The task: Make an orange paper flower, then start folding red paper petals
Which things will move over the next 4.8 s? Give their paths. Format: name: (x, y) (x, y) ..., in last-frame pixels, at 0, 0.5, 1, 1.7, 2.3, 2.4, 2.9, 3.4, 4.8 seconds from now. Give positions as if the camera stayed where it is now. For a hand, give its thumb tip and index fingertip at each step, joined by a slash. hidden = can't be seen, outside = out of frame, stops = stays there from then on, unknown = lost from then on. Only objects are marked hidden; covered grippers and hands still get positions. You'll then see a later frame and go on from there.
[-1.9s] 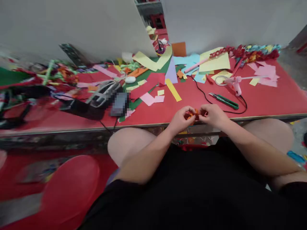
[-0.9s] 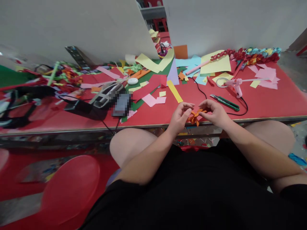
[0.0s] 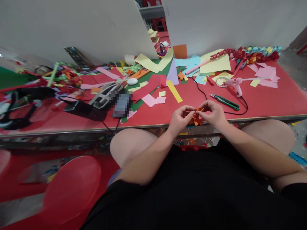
orange paper flower: (197, 117) (197, 116) (198, 123) (197, 121) (198, 123) (198, 123) stops
left hand: (196, 112)/(194, 111) (196, 112)/(194, 111) (200, 119)/(195, 117) (201, 123)/(195, 118) (199, 124)/(195, 120) stops
right hand: (194, 111)/(200, 110) (194, 112)/(199, 111) (195, 117)/(201, 116) (199, 121)/(202, 117) (200, 119)/(204, 115) (200, 119)/(204, 115) (200, 120)/(203, 119) (202, 120)/(201, 120) (201, 120)/(200, 120)

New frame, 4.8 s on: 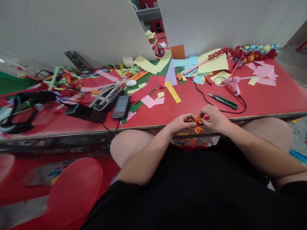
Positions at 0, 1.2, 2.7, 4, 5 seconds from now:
right hand: (200, 119)/(199, 120) (197, 114)/(196, 111) (202, 119)/(205, 118) (200, 118)/(201, 115) (200, 116)/(200, 114)

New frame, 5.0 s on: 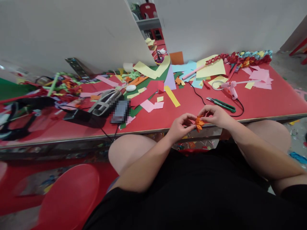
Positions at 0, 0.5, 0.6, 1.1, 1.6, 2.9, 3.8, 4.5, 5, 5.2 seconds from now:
orange paper flower: (199, 123) (199, 123) (199, 123) (199, 123) (197, 121) (191, 117) (193, 125) (196, 124) stops
left hand: (198, 126)/(196, 120) (197, 126)/(196, 121) (197, 126)/(197, 121) (198, 126)/(196, 120) (195, 122)/(192, 117) (190, 118)/(191, 112) (192, 127)/(187, 119) (193, 128)/(191, 116) (193, 127)/(192, 120) (195, 129)/(192, 121)

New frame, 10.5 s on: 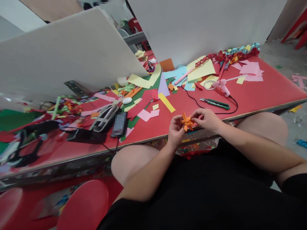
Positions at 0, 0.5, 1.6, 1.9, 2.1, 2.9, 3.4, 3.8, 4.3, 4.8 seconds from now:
orange paper flower: (187, 122) (186, 121) (184, 123) (184, 123) (184, 126) (182, 121) (186, 128) (189, 130) (190, 126) (191, 126)
left hand: (188, 124)/(182, 118) (187, 124)/(180, 117) (184, 122)/(184, 119) (183, 124)/(183, 119) (183, 126)/(183, 115) (183, 119)/(181, 122) (183, 130)/(187, 123) (188, 131)/(192, 122) (190, 129)/(189, 120) (192, 131)/(190, 118)
right hand: (192, 120)/(190, 120) (191, 119)/(190, 119) (190, 122)/(191, 120) (190, 121)/(192, 119) (191, 118)/(193, 118) (189, 127)/(191, 128) (194, 118)/(196, 120) (191, 120)/(192, 119) (189, 120)/(194, 117) (189, 120)/(194, 117)

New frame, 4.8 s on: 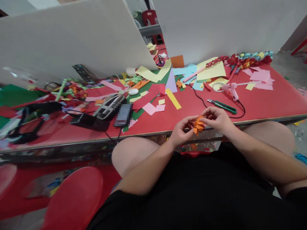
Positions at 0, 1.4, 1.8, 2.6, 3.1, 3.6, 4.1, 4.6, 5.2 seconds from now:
orange paper flower: (198, 125) (199, 126) (196, 127) (197, 129) (199, 131) (199, 134) (198, 131) (197, 133) (201, 139)
left hand: (198, 131)/(197, 118) (198, 129)/(198, 119) (194, 128)/(194, 118) (195, 129)/(193, 116) (196, 135)/(198, 119) (197, 135)/(200, 123) (197, 133)/(198, 123) (195, 133)/(197, 125) (201, 138)/(202, 130)
right hand: (197, 119)/(202, 117) (203, 122)/(198, 121) (205, 117)/(202, 115) (203, 125)/(198, 127) (200, 126)/(200, 124) (199, 127)/(201, 125) (205, 125)/(204, 127) (202, 124)/(200, 124) (202, 135)/(199, 134)

